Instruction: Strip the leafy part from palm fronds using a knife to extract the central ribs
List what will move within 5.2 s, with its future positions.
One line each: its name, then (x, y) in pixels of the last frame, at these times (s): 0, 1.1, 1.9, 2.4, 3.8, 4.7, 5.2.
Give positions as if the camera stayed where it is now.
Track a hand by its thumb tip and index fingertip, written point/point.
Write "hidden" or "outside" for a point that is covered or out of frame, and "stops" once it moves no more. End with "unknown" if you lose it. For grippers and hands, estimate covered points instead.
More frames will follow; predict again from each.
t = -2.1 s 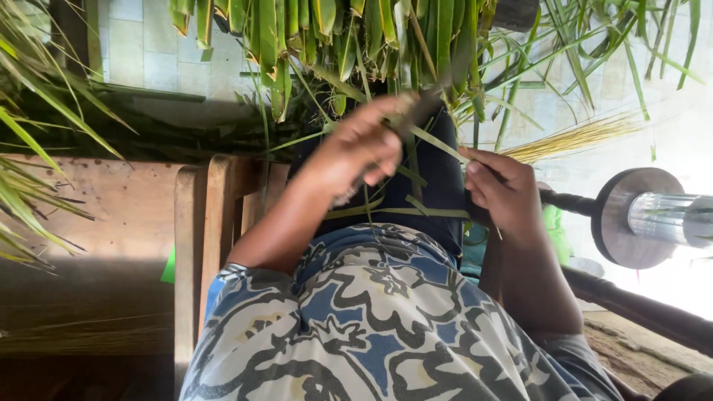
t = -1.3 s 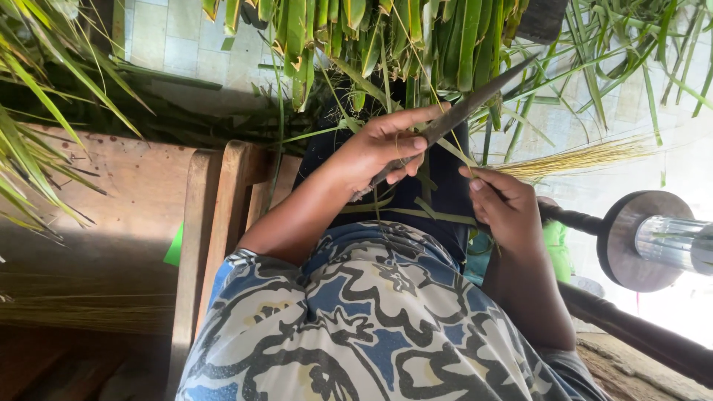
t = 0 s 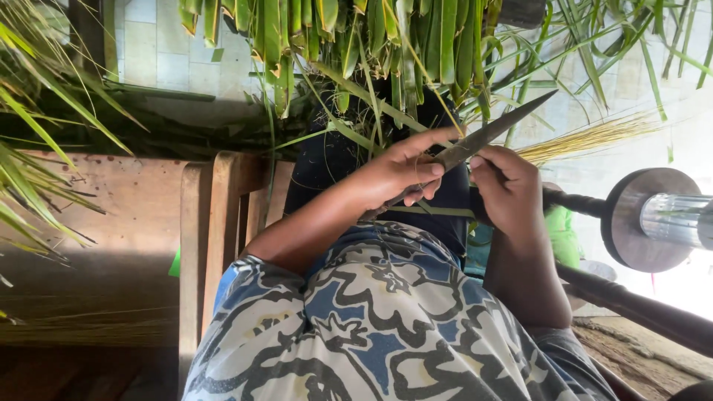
long-bladed knife: (459, 153) (458, 158) (432, 104) (411, 109) (440, 153) (449, 151) (446, 143)
left hand: (439, 170)/(459, 130) (435, 176)/(459, 137) (412, 129)/(424, 89) (398, 128)/(411, 87) (421, 165)/(443, 122) (428, 169)/(450, 131) (421, 159)/(441, 126)
right hand: (474, 159)/(474, 148) (467, 158)/(459, 156) (449, 170)/(445, 160) (456, 171)/(452, 161) (461, 156)/(451, 147) (462, 155)/(451, 157) (454, 162)/(443, 157)

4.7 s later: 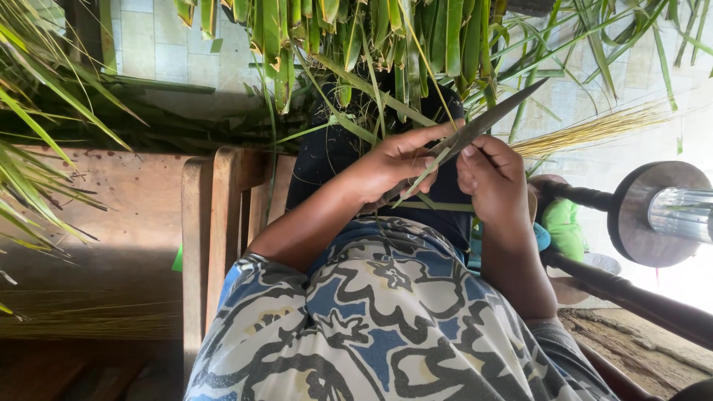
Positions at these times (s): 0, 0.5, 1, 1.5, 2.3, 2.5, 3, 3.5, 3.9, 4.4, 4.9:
long-bladed knife: (455, 143) (451, 135) (408, 98) (443, 150) (436, 145) (441, 146) (323, 63) (375, 92) (441, 129) (416, 115) (437, 141)
thin yellow palm rib: (435, 80) (433, 78) (422, 97) (416, 81) (411, 84) (408, 86) (409, 87) (475, 141) (469, 138) (475, 138) (469, 147)
narrow green leaf strip: (429, 169) (425, 161) (384, 137) (411, 172) (404, 172) (406, 173) (322, 102) (369, 127) (420, 163) (397, 153) (415, 168)
left hand: (433, 162)/(456, 122) (426, 151)/(446, 117) (395, 117)/(410, 80) (416, 163)/(440, 128) (415, 160)/(439, 124) (420, 162)/(443, 126) (326, 79)/(318, 31) (372, 110)/(381, 85) (423, 154)/(442, 118) (406, 138)/(418, 100) (422, 162)/(445, 122)
right hand: (468, 147)/(456, 149) (459, 155)/(449, 149) (453, 168)/(441, 164) (455, 164)/(451, 163) (465, 169)/(453, 161) (463, 167)/(450, 159) (511, 175)/(505, 170) (502, 135)/(498, 133) (459, 136)/(466, 136) (483, 147)/(485, 142) (468, 151)/(472, 147)

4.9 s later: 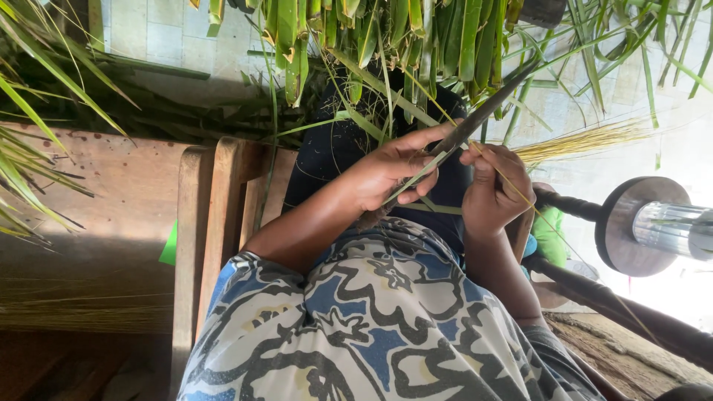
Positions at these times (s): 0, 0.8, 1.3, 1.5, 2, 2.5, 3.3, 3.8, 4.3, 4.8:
long-bladed knife: (448, 145) (427, 120) (435, 141) (434, 131) (387, 82) (431, 133) (389, 92) (410, 108) (430, 140) (383, 87)
thin yellow palm rib: (479, 153) (421, 93) (422, 93) (421, 92) (414, 103) (416, 98) (420, 107) (422, 116) (415, 97) (420, 111)
narrow green leaf strip: (423, 170) (401, 156) (409, 167) (407, 160) (371, 120) (404, 163) (368, 136) (386, 143) (406, 169) (368, 129)
left hand: (432, 164)/(456, 126) (411, 142)/(426, 102) (418, 159)/(439, 122) (412, 150)/(431, 113) (377, 99)/(385, 67) (417, 151)/(435, 116) (384, 109)/(395, 76) (397, 127)/(412, 89) (413, 158)/(434, 122) (384, 108)/(395, 77)
right hand: (478, 156)/(482, 152) (459, 157)/(469, 125) (450, 144)/(437, 138) (449, 151)/(440, 138) (450, 158)/(443, 138) (450, 148)/(446, 130) (449, 159)/(445, 140) (447, 164)/(442, 144) (449, 160)/(440, 147) (448, 168)/(437, 151)

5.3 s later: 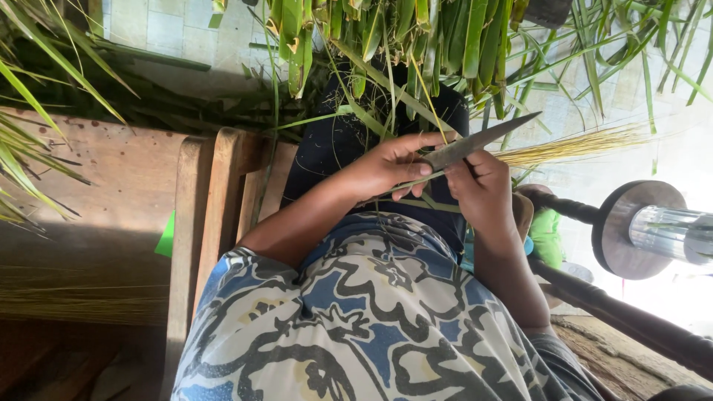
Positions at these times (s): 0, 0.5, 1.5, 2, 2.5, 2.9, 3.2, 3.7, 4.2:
long-bladed knife: (446, 156) (414, 122) (395, 94) (430, 124) (403, 100) (443, 157) (420, 130) (424, 137) (423, 128)
thin yellow palm rib: (429, 102) (429, 103) (431, 112) (431, 108) (438, 117) (433, 115) (428, 126) (432, 109) (432, 119)
narrow green leaf strip: (416, 182) (396, 157) (378, 136) (399, 166) (380, 149) (411, 185) (391, 163) (394, 173) (391, 163)
left hand: (427, 168)/(449, 133) (406, 138)/(415, 101) (390, 117)/(400, 71) (414, 149)/(434, 99) (391, 129)/(409, 92) (425, 176)/(456, 132) (403, 149)/(427, 108) stops
right hand: (452, 159)/(441, 153) (452, 159)/(441, 151) (466, 172)/(459, 150) (464, 171)/(460, 149) (469, 181)/(465, 160) (461, 174)/(453, 160) (460, 179)/(450, 162) (459, 167)/(458, 151) (463, 174)/(459, 153)

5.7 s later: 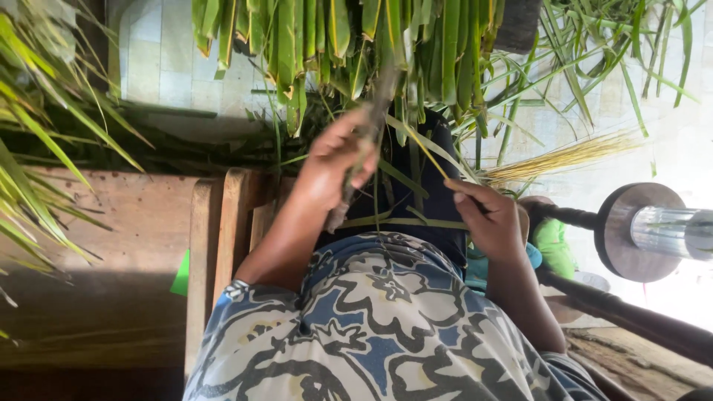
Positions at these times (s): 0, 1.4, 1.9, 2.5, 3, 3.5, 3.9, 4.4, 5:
long-bladed knife: (371, 128) (308, 132) (259, 110) (312, 113) (379, 114) (348, 110) (363, 115) (404, 135) (388, 125)
thin yellow palm rib: (421, 147) (362, 181) (350, 149) (379, 162) (425, 129) (418, 121) (413, 115) (405, 105) (421, 117)
narrow green leaf strip: (356, 167) (325, 177) (278, 147) hidden hidden hidden hidden hidden hidden
bunch of green leaf scraps: (408, 165) (387, 141) hidden hidden hidden hidden hidden hidden hidden
left hand: (364, 144)/(371, 105) (344, 160)/(335, 158) (278, 120)/(275, 119) (346, 143)/(339, 128) (395, 131)/(390, 113) (367, 128)/(354, 112) (364, 123)/(374, 119) (400, 144)/(410, 109) (384, 138)/(396, 97)
right hand: (457, 194)/(453, 179) (427, 170)/(416, 147) unknown

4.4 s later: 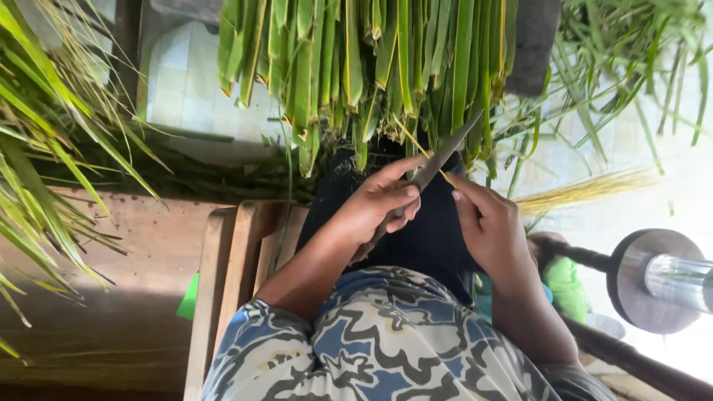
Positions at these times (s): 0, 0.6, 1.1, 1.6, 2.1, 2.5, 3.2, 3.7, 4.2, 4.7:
long-bladed knife: (421, 180) (406, 170) (415, 184) (433, 186) (431, 178) (443, 193) (441, 190) (402, 154) (436, 190) (439, 188)
thin yellow palm rib: (423, 153) (438, 161) (427, 168) (443, 159) (447, 165) (447, 162) (444, 163) stops
left hand: (416, 190)/(427, 155) (401, 184)/(414, 143) (410, 192)/(417, 154) (428, 199)/(436, 158) (423, 191)/(430, 151) (436, 204)/(445, 166) (433, 201)/(442, 163) (402, 171)/(407, 135) (428, 197)/(443, 165) (434, 197)/(443, 167)
right hand: (458, 194)/(448, 176) (525, 230)/(520, 218) (447, 185)/(438, 174) (461, 173)/(453, 171) (463, 184)/(454, 174) (466, 183)/(458, 188) (461, 183)/(455, 186) (461, 187)/(449, 184) stops

